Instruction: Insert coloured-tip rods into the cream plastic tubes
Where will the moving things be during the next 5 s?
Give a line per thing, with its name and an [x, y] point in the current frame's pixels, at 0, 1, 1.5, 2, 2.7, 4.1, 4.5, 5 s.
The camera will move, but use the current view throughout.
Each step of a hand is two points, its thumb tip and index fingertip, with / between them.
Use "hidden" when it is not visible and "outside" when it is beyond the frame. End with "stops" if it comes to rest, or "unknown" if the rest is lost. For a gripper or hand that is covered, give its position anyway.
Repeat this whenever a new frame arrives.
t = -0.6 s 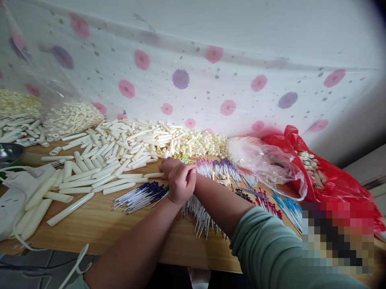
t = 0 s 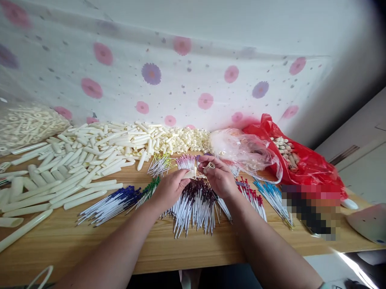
cream slotted plastic tube: [189, 174] [199, 188] [191, 180] stops
small cream plastic insert: hidden hidden [226, 220] [208, 165] [205, 176] hidden hidden hidden
left hand: [188, 179]/[191, 174] [198, 191]/[204, 184] [193, 185]/[195, 178] [193, 183]/[193, 174] [192, 185]/[192, 177] [193, 185]/[192, 181] stops
right hand: [204, 168]/[201, 160] [203, 169]/[192, 169] [230, 224]/[221, 225] [208, 171]/[206, 163] [202, 183]/[201, 178] [198, 180]/[199, 181] [199, 177]/[202, 183] [200, 175]/[204, 185]

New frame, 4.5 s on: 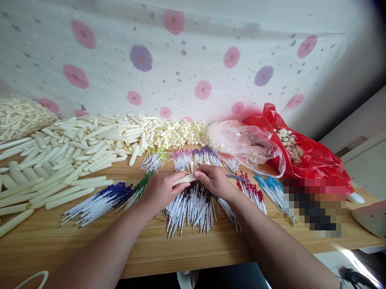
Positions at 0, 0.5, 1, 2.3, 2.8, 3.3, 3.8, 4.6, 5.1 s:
cream slotted plastic tube: [183, 180] [184, 179] [185, 178] [190, 187] [125, 145] [128, 145] [171, 167] [182, 167] [183, 170]
yellow-tipped white rod: hidden hidden hidden hidden hidden hidden [179, 179] [186, 181] [191, 185]
left hand: [188, 183]/[186, 179] [187, 182]/[186, 178] [187, 182]/[185, 180] [194, 190]/[190, 196] [127, 146]/[135, 150] [134, 148]/[138, 150] [177, 175]/[174, 175] [190, 178]/[184, 183] [189, 182]/[187, 187]
right hand: [192, 173]/[197, 180] [194, 171]/[199, 182] [191, 176]/[194, 178] [196, 173]/[202, 186] [162, 155]/[164, 157] [167, 159]/[168, 159] [197, 175]/[194, 178] [198, 175]/[195, 173] [200, 182]/[199, 182]

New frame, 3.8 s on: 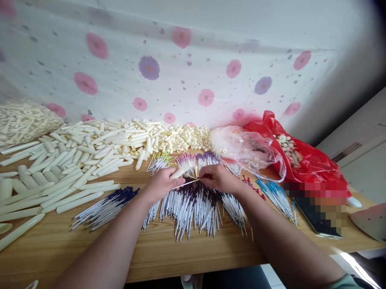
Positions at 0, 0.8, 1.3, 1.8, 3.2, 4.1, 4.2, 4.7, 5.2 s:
cream slotted plastic tube: [180, 171] [191, 172] [192, 174] [195, 187] [194, 179] [192, 177] stops
yellow-tipped white rod: [187, 183] [196, 185] [201, 189] [245, 187] [206, 178] hidden hidden hidden hidden
left hand: [186, 179]/[182, 179] [199, 182]/[194, 187] [199, 186]/[196, 190] [203, 192]/[198, 191] [193, 182]/[194, 177] [191, 178]/[189, 175] stops
right hand: [204, 179]/[201, 182] [207, 179]/[204, 177] [211, 186]/[210, 186] [259, 194]/[263, 191] [211, 181]/[207, 180] [207, 175]/[205, 176] [206, 175]/[205, 176] [205, 175]/[207, 174] [204, 174]/[204, 177]

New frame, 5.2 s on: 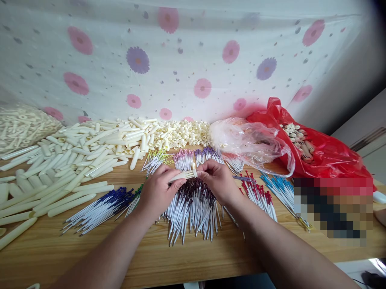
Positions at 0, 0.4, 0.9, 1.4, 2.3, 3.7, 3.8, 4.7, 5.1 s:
cream slotted plastic tube: [184, 175] [183, 177] [183, 176] [184, 176] [184, 175] [185, 178] [188, 179] [182, 183] [178, 181]
purple-handled tweezers: [242, 178] [242, 178] [242, 178] [242, 178] [242, 178] [242, 178] [240, 178] [232, 175] [234, 178]
left hand: [182, 178]/[181, 175] [184, 178]/[183, 184] [181, 178]/[181, 176] [183, 178]/[182, 180] [182, 178]/[182, 174] [183, 180]/[186, 179] [181, 181]/[186, 181] [179, 189]/[189, 183] [174, 189]/[185, 181]
right hand: [197, 172]/[198, 175] [197, 171]/[197, 177] [196, 173]/[197, 176] [196, 172]/[197, 175] [196, 173]/[198, 174] [200, 177]/[194, 179] [210, 175]/[201, 174] [244, 178]/[240, 179] [244, 180]/[238, 177]

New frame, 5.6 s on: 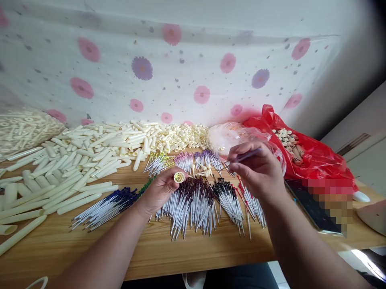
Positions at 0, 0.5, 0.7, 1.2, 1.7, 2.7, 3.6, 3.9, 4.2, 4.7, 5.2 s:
cream slotted plastic tube: [179, 177] [181, 179] [182, 179] [184, 183] [184, 182] [186, 181] [161, 173] [160, 177] [158, 176] [153, 169] [160, 165]
purple-handled tweezers: [242, 157] [215, 185] [217, 186] [222, 187] [224, 184] [223, 185] [232, 178] hidden hidden hidden [228, 177]
left hand: [178, 185]/[184, 178] [185, 183]/[186, 177] [186, 183]/[187, 178] [187, 188]/[194, 185] [183, 188]/[190, 189] [185, 186]/[194, 185] [178, 180]/[176, 184] [178, 179]/[176, 185] [176, 176]/[173, 182] [170, 170]/[169, 175] [175, 167]/[175, 168]
right hand: [232, 165]/[239, 156] [204, 188]/[205, 185] [205, 189]/[204, 185] [211, 190]/[211, 187] [213, 188]/[214, 184] [213, 190]/[211, 187] [239, 182]/[230, 183] [227, 172]/[216, 172] [186, 162]/[189, 160] [186, 159]/[190, 157] [176, 170]/[181, 174]

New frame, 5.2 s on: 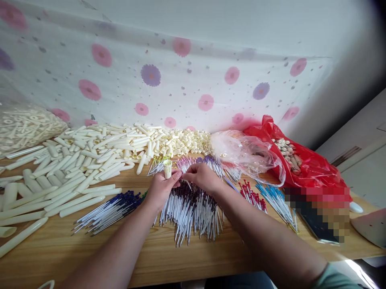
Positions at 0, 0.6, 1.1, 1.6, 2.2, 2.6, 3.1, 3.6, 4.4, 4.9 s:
cream slotted plastic tube: [168, 169] [171, 176] [174, 181] [178, 186] [182, 188] [183, 188] [188, 184] [185, 180] stops
pink-tipped white rod: [182, 175] [189, 184] [193, 191] [210, 190] [204, 188] [205, 190] [200, 180] hidden hidden hidden
left hand: [183, 173]/[181, 173] [191, 184]/[192, 187] [193, 193]/[193, 197] [192, 181]/[188, 187] [192, 183]/[189, 190] [193, 184]/[190, 189] [194, 191]/[192, 182] [188, 185]/[187, 177] [188, 181]/[183, 175] [188, 180]/[183, 177]
right hand: [182, 175]/[186, 180] [198, 177]/[191, 170] [197, 191]/[195, 193] [223, 199]/[223, 198] [215, 196]/[212, 197] [214, 199]/[211, 199] [205, 188]/[201, 189] [199, 181]/[196, 183] [198, 178]/[196, 182] [199, 176]/[196, 180]

